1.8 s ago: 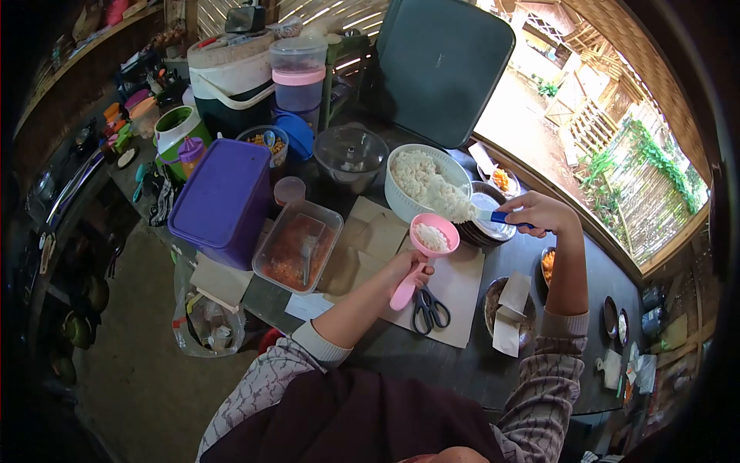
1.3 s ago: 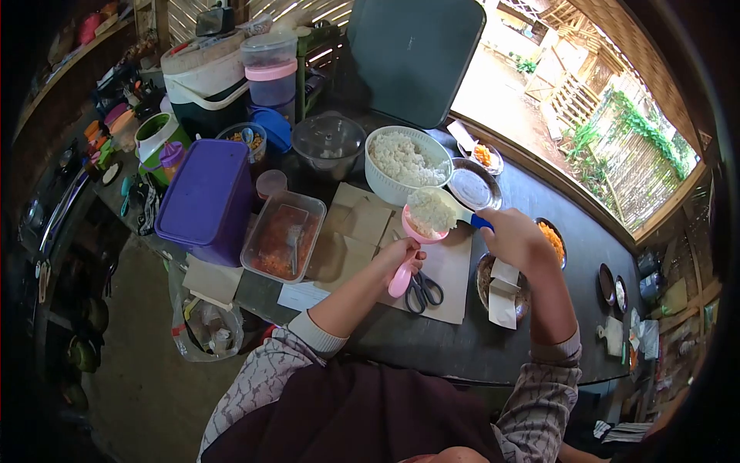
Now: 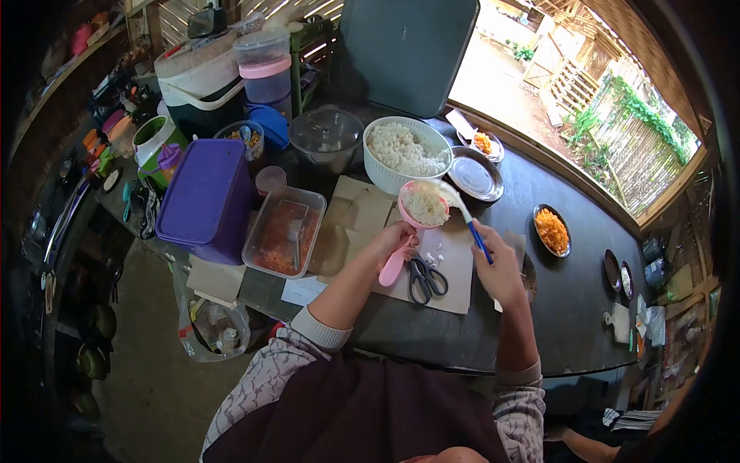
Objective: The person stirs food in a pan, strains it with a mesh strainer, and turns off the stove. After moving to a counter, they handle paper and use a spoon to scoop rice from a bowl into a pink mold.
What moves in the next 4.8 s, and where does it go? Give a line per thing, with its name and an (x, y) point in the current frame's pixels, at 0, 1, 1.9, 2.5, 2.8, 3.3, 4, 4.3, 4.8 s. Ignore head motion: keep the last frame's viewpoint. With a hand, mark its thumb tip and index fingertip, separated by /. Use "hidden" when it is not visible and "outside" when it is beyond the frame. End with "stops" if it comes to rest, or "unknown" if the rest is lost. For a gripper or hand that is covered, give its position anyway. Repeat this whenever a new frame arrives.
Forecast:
pink rice mold with handle: (419, 214) (408, 206) (396, 211) (400, 210) stops
white rice spoon with blue handle: (458, 204) (441, 154) stops
left hand: (414, 226)/(413, 228) (401, 218)/(401, 223) (385, 217)/(389, 223) (388, 219)/(395, 222) (389, 220)/(397, 222) stops
right hand: (477, 247)/(477, 220) (454, 161)/(449, 159) (447, 225)/(442, 223) (429, 233)/(426, 229) (432, 245)/(429, 244) (434, 267)/(427, 262) (442, 258)/(433, 253) (441, 260)/(433, 256) (428, 196)/(420, 192)

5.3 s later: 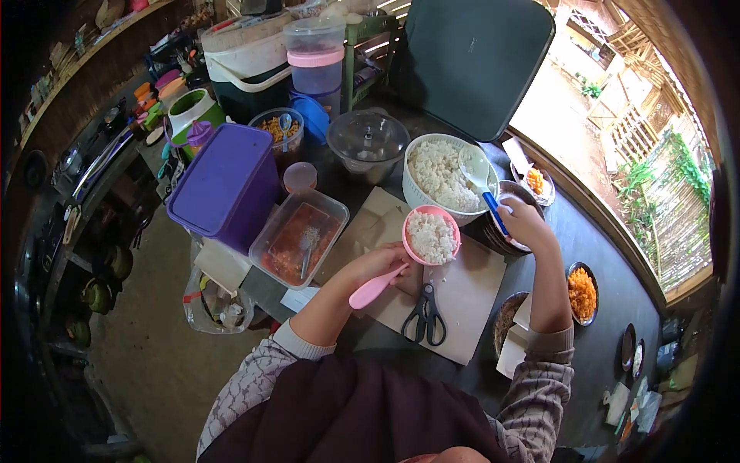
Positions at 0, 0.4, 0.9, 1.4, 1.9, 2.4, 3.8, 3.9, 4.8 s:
pink rice mold with handle: (425, 241) (418, 233) (418, 233) (419, 234) (419, 233) (423, 238) (435, 252) (436, 252) (423, 267)
white rice spoon with blue handle: (483, 188) (490, 173) (480, 167) (482, 182) (491, 172) (491, 208) (492, 248) (493, 250) (460, 291)
left hand: (412, 250)/(416, 254) (408, 240)/(410, 249) (408, 241)/(411, 250) (409, 240)/(413, 249) (408, 242)/(413, 253) (408, 251)/(424, 257) (413, 259)/(425, 259) (412, 254)/(428, 258) (422, 230)/(448, 258)
right hand: (497, 209)/(502, 205) (508, 195)/(512, 190) (503, 184)/(496, 171) (507, 185)/(502, 174) (515, 182)/(510, 178) (527, 226)/(517, 215) (518, 290)/(521, 260) (520, 290)/(521, 261) (489, 313)/(474, 296)

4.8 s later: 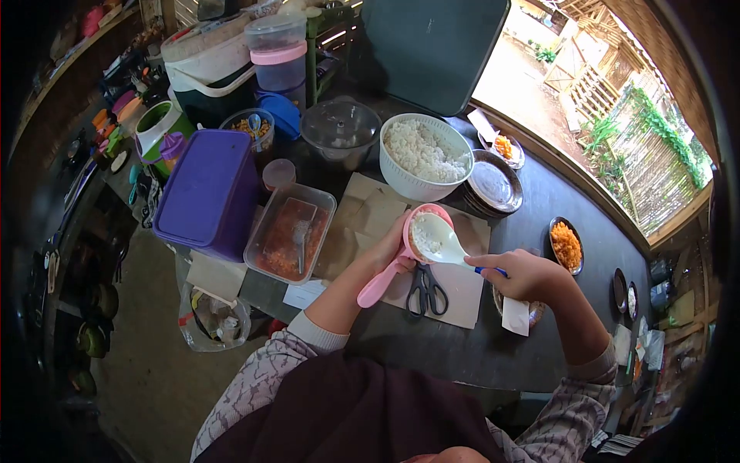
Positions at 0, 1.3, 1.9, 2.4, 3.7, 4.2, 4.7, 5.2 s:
pink rice mold with handle: (416, 241) (420, 234) (416, 228) (411, 226) (413, 233) (416, 228) (408, 226) (398, 215)
white rice spoon with blue handle: (458, 256) (469, 242) (479, 234) (455, 241) (444, 247) (459, 230) (440, 237) (452, 257)
left hand: (409, 205)/(438, 229) (410, 201)/(442, 217) (397, 196)/(434, 207) (398, 197)/(432, 206) (392, 193)/(429, 203) (401, 199)/(435, 205) (393, 196)/(425, 206) (378, 187)/(414, 193)
right hand: (489, 271)/(471, 258) (503, 265)/(484, 249) (503, 252)/(483, 239) (481, 269)/(470, 243) (469, 268)/(459, 252) (487, 250)/(470, 233) (459, 263)/(451, 240) (477, 283)/(468, 261)

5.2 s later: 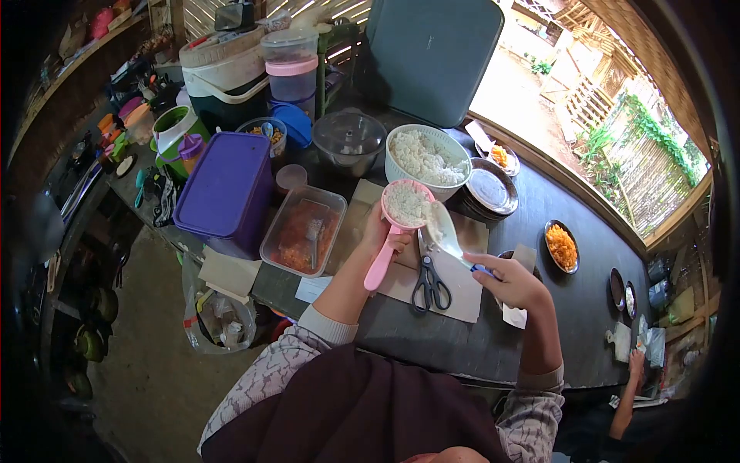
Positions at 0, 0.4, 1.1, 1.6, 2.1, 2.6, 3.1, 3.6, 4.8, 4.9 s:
white rice spoon with blue handle: (454, 249) (456, 237) (452, 229) (447, 230) (478, 187) (454, 142) (456, 158) (459, 165) (467, 177) (465, 192)
left hand: (385, 189)/(418, 195) (395, 190)/(427, 198) (397, 194)/(426, 199) (390, 192)/(422, 200) (383, 189)/(418, 199) (386, 191)/(419, 202) (382, 189)/(416, 201) (386, 190)/(417, 202) (389, 199)/(422, 214) (391, 198)/(424, 212)
right hand: (478, 272)/(468, 252) (479, 253)/(472, 239) (483, 237)/(468, 234) (468, 251)/(464, 236) (495, 211)/(496, 201) (471, 150)/(468, 147) (477, 165)/(474, 162) (475, 169)/(478, 176) (489, 191)/(485, 197) (487, 206)/(482, 207)

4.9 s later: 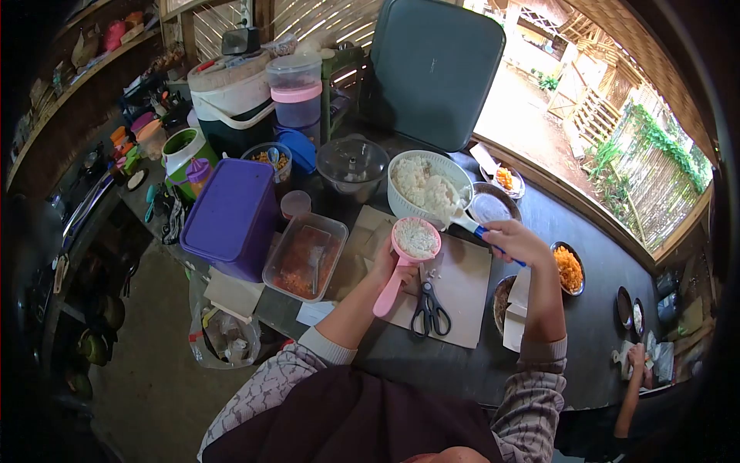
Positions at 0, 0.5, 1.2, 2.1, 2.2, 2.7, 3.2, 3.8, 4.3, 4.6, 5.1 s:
pink rice mold with handle: (413, 248) (416, 250) (419, 254) (421, 262) (422, 263) (420, 263) (416, 252) stops
white rice spoon with blue handle: (464, 220) (453, 235) (468, 242) (454, 281) (454, 281) (449, 279) (459, 260) (442, 261) (440, 264) (453, 261) (431, 270)
left hand: (392, 226)/(424, 239) (397, 226)/(428, 237) (404, 226)/(438, 240) (413, 232)/(439, 249) (415, 233)/(441, 251) (413, 225)/(445, 251) (402, 224)/(434, 231) (397, 224)/(430, 235) (402, 225)/(433, 241) (403, 224)/(432, 234) (399, 224)/(427, 241)
right hand: (485, 233)/(481, 234) (476, 263)/(474, 245) (485, 270)/(486, 249) (474, 293)/(467, 280) (473, 295)/(467, 282) (465, 293)/(460, 280) (477, 284)/(466, 270) (459, 281)/(455, 267) (452, 282)/(450, 269) (470, 285)/(463, 278) (441, 289)/(440, 273)

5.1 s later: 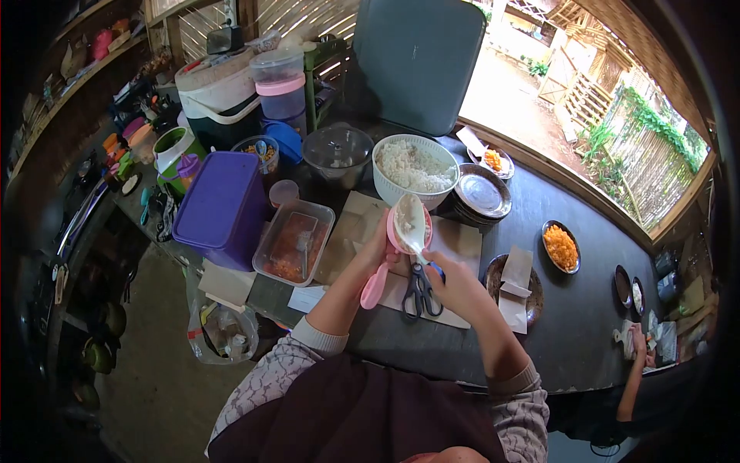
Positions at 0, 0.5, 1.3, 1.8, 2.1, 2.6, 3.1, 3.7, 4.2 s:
pink rice mold with handle: (401, 236) (399, 228) (400, 232) (389, 220) (389, 220) (390, 219) (390, 220) (396, 224) (402, 228)
white rice spoon with blue handle: (417, 248) (440, 246) (430, 240) (449, 161) (434, 153) (432, 165) (441, 171) (449, 190) (445, 210)
left hand: (384, 205)/(413, 220) (375, 200)/(410, 206) (378, 203)/(411, 214) (358, 200)/(394, 208) (360, 202)/(395, 211) (363, 203)/(396, 212) (361, 202)/(396, 210) (372, 205)/(407, 217) (382, 203)/(416, 214)
right hand: (428, 267)/(426, 251) (462, 273)/(455, 261) (444, 257)/(439, 243) (459, 171)/(462, 162) (451, 157)/(450, 155) (447, 168)/(450, 163) (454, 173)/(460, 178) (469, 201)/(467, 199) (468, 223)/(465, 209)

